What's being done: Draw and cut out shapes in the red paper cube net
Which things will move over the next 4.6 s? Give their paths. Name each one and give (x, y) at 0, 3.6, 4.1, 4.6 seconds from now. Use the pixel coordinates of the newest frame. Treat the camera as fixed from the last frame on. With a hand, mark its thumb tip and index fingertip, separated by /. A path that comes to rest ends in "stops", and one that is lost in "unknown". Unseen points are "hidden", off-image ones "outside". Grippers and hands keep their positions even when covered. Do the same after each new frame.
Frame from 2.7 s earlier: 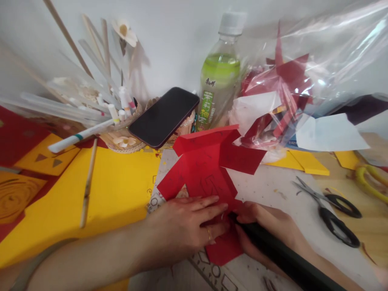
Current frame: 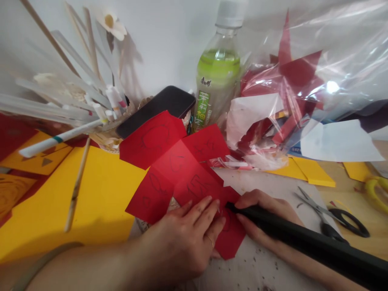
red paper cube net: (185, 176) (184, 177) (174, 188) hidden
black craft knife: (300, 241) hidden (324, 266) (334, 273)

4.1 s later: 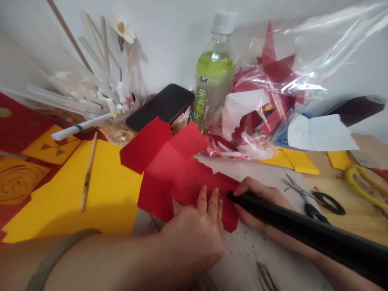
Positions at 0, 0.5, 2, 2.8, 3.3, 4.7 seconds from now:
red paper cube net: (176, 176) hidden (160, 215) (170, 215) (168, 213) (165, 214)
black craft knife: (300, 229) (308, 235) (305, 230) (292, 220) (283, 217) (280, 226)
right hand: (237, 206)/(238, 202) (239, 207)/(236, 203) (243, 202)/(244, 201) (241, 199)/(243, 196) (240, 197)/(241, 195) (241, 201)/(243, 203)

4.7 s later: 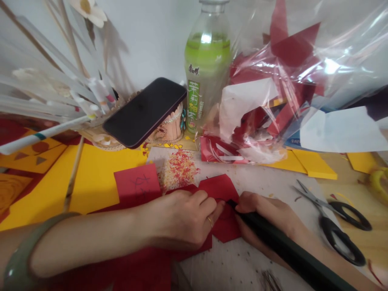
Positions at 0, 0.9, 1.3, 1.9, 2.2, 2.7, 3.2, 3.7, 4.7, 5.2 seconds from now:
black craft knife: (291, 254) (291, 247) (290, 248) (280, 256) (282, 257) (286, 249) (291, 248) (289, 248) (297, 248) (297, 246)
right hand: (241, 215)/(244, 220) (239, 213)/(238, 214) (239, 212)/(241, 213) (243, 221)/(245, 234) (244, 226)/(247, 236) (241, 218)/(241, 220) (241, 217)/(242, 217) (243, 218)/(241, 218) (243, 217)/(244, 217) (240, 214)/(241, 214)

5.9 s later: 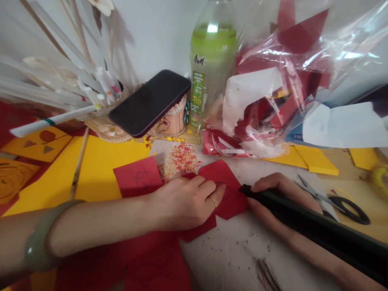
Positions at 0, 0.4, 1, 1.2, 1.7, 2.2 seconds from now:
black craft knife: (309, 227) (309, 222) (302, 223) (300, 222) (315, 225) outside
right hand: (248, 196)/(253, 196) (246, 191)/(250, 190) (240, 194)/(238, 192) (239, 194)/(237, 192) (246, 187)/(247, 184) (322, 235)/(285, 228)

